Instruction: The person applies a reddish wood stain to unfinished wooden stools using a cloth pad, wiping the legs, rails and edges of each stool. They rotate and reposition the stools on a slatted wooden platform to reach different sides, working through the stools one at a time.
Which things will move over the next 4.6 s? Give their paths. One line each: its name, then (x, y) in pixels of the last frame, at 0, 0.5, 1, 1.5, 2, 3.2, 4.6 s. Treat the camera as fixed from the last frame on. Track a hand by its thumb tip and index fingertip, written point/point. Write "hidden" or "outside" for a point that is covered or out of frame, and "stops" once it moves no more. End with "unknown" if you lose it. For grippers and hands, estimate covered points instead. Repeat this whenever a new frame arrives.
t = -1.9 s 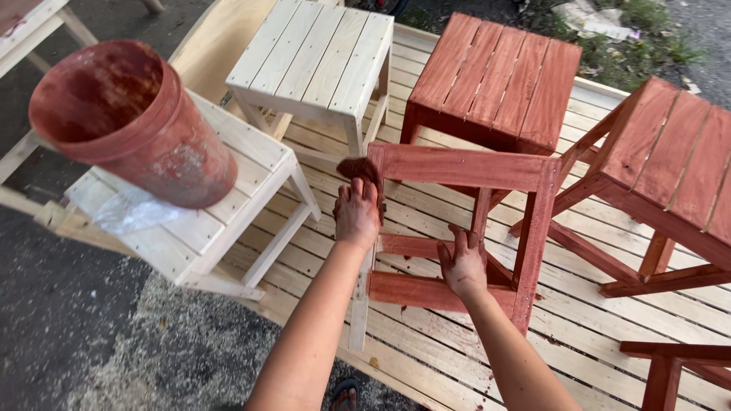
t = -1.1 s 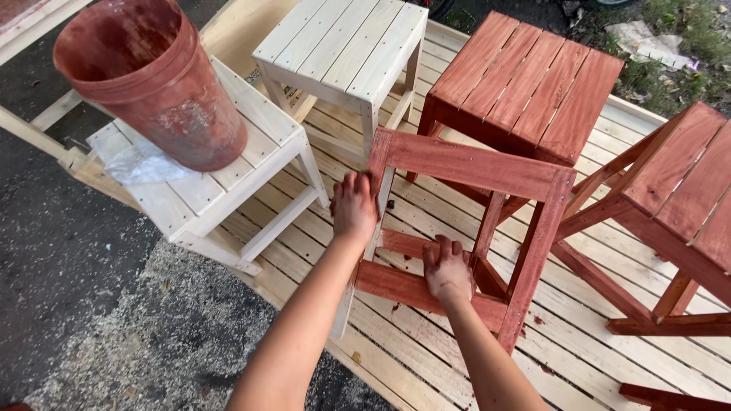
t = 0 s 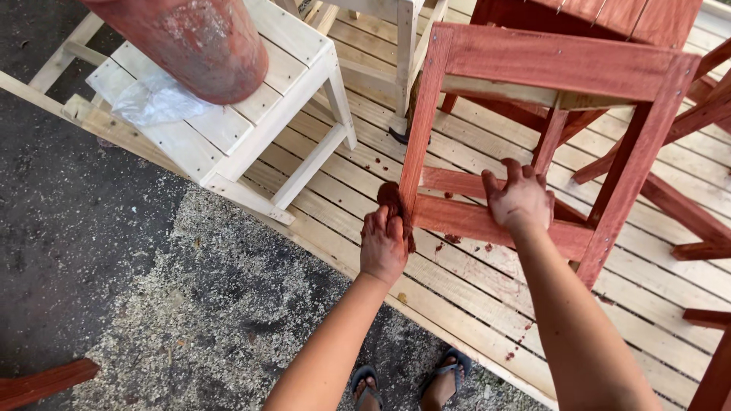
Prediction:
partly stained wooden stool: (537, 143) (534, 142) (521, 148) (524, 149) (529, 145) (527, 148) (521, 164)
red-brown staining cloth: (393, 208) (387, 243) (423, 61) (422, 55) (389, 206) (424, 256) (398, 261)
left hand: (405, 234)/(398, 223) (396, 265)/(389, 249) (430, 72)/(424, 53) (431, 75)/(420, 49) (402, 232)/(392, 217) (376, 204)/(374, 196) (379, 211)/(379, 202)
right hand: (485, 173)/(506, 159) (484, 174)/(503, 162) (473, 183)/(492, 170) (475, 182)/(493, 171) (481, 179)/(500, 167) (438, 246)/(429, 235) (398, 279)/(399, 233)

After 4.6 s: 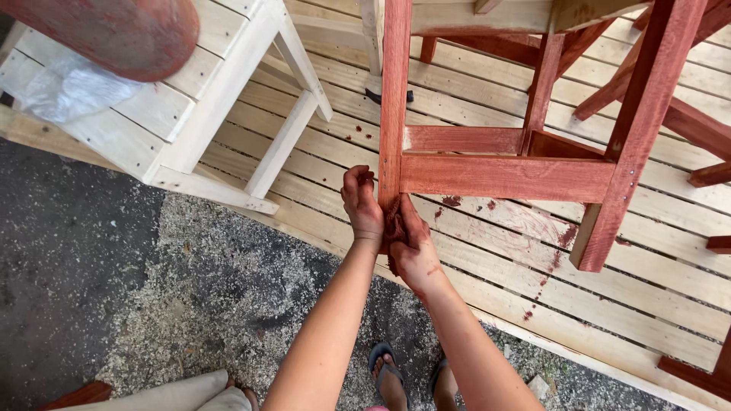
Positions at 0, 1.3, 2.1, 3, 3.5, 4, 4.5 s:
partly stained wooden stool: (520, 91) (514, 87) (520, 87) (512, 77) (512, 77) (502, 121) (496, 143)
red-brown staining cloth: (394, 228) (411, 162) (596, 196) (600, 253) (527, 134) (436, 102) (443, 102)
left hand: (366, 177)/(364, 167) (352, 183)/(357, 181) (359, 182)/(361, 176) (297, 113)/(301, 112) outside/(346, 9) outside/(397, 35) (375, 18)/(418, 19)
right hand: (397, 248)/(390, 198) (388, 205)/(374, 162) (550, 230)/(606, 190) (630, 247)/(640, 230) (573, 103)/(571, 67) (456, 90)/(465, 59) (465, 95)/(490, 65)

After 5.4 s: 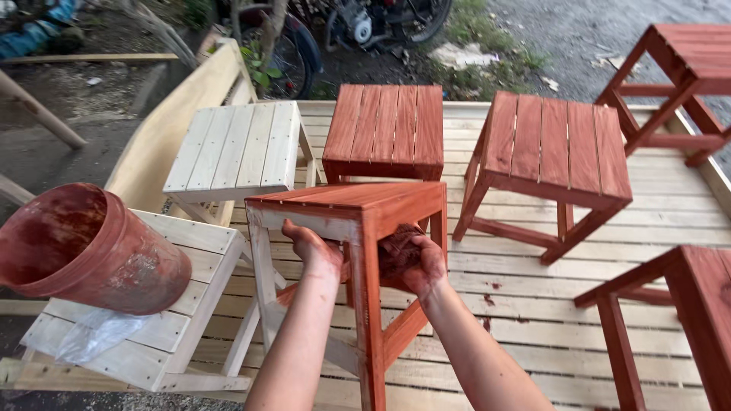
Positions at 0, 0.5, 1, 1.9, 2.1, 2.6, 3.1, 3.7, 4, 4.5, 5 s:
partly stained wooden stool: (352, 274) (380, 289) (421, 286) (444, 284) (445, 290) (444, 291) (445, 290) (448, 296) (444, 296) stops
red-brown staining cloth: (399, 253) (462, 253) (533, 283) (408, 242) (386, 232) (490, 260) (520, 257) (387, 237) (457, 253) (446, 254) (458, 257)
left hand: (285, 222)/(309, 210) (369, 246)/(377, 236) (440, 251)/(443, 246) (379, 248)/(338, 214) (366, 242)/(337, 206) (388, 266)/(343, 207) (388, 267)/(345, 207) (377, 263)/(342, 210) (385, 273)/(344, 209) stops
right hand: (411, 235)/(401, 223) (462, 229)/(448, 220) (541, 259)/(536, 244) (415, 233)/(419, 210) (362, 239)/(356, 215) (493, 263)/(491, 237) (567, 235)/(542, 241) (352, 245)/(361, 229) (450, 272)/(457, 243) (428, 248)/(441, 237) (452, 260)/(462, 246)

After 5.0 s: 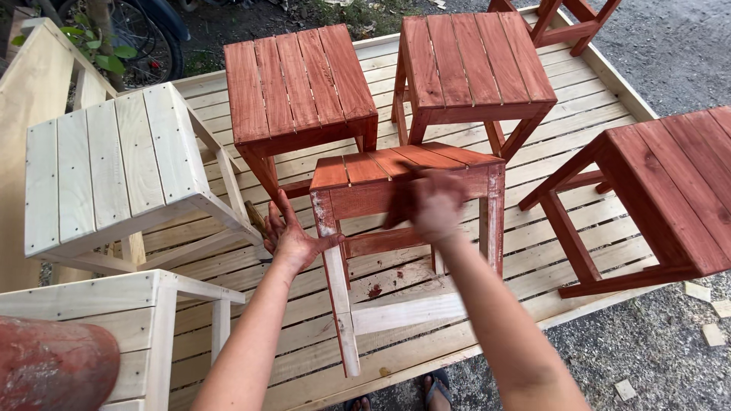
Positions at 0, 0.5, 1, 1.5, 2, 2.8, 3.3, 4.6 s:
partly stained wooden stool: (409, 240) (411, 238) (410, 240) (401, 238) (393, 236) stops
red-brown staining cloth: (413, 196) (435, 193) (359, 200) (479, 169) (484, 268) (488, 186) (489, 332) (483, 337)
left hand: (344, 243)/(277, 190) (348, 240)/(278, 188) (342, 238)/(276, 188) (354, 244)/(322, 212) (409, 261)/(378, 237) (408, 273)/(389, 243) (409, 270)/(391, 242) (404, 272)/(387, 246)
right hand: (409, 202)/(414, 185) (429, 169)/(449, 168) (360, 212)/(345, 172) (483, 168)/(493, 150) (482, 269)/(493, 250) (466, 202)/(474, 185) (479, 340)/(488, 329) (483, 332)/(493, 325)

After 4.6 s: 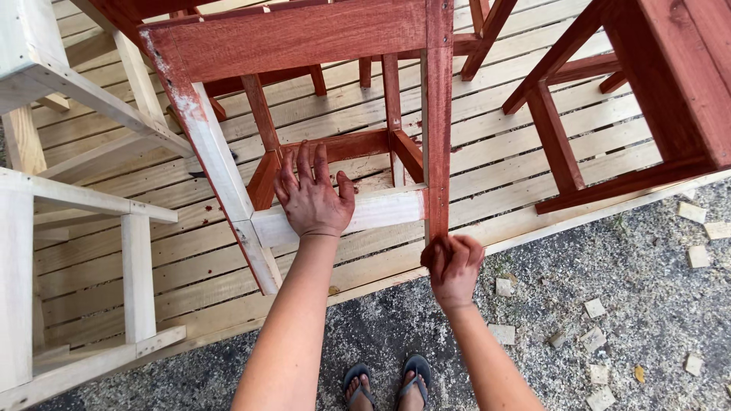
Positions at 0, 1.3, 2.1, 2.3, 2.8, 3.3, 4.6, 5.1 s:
partly stained wooden stool: (326, 131) (325, 129) (327, 137) (326, 135) (326, 133) (323, 130) (356, 131) (356, 131)
red-brown staining cloth: (439, 253) (440, 257) (446, 68) (442, 165) (448, 1) (441, 253) (229, 69) (263, 178)
left hand: (340, 177)/(320, 145) (342, 179)/(321, 147) (345, 182)/(324, 155) (344, 182)/(323, 152) (342, 186)/(323, 155) (336, 182)/(316, 149) (139, 105)/(101, 78) (118, 140)/(77, 116)
right hand: (439, 249)/(451, 240) (439, 243)/(452, 238) (442, 47)/(454, 49) (438, 150)/(449, 146) outside (437, 246)/(448, 238) (198, 67)/(185, 28) (238, 171)/(240, 153)

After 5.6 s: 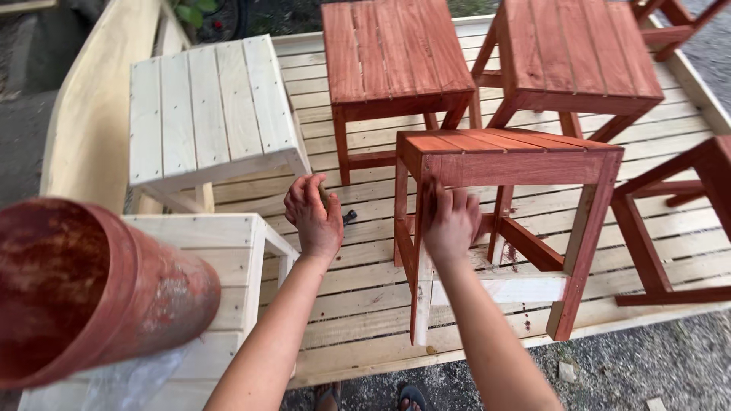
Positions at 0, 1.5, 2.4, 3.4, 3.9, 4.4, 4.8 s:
red-brown staining cloth: (441, 203) (440, 230) (431, 293) (432, 314) (428, 326) (444, 302) (415, 325)
left hand: (336, 198)/(324, 178) (367, 215)/(361, 193) (375, 235)/(373, 211) (355, 238)/(353, 215) (357, 241)/(355, 219) (371, 250)/(369, 227) (363, 247)/(360, 225)
right hand: (434, 209)/(440, 187) (428, 225)/(437, 209) (414, 280)/(422, 272) (426, 305)/(435, 305) (416, 324)/(428, 315) (439, 297)/(450, 289) (398, 313)/(405, 313)

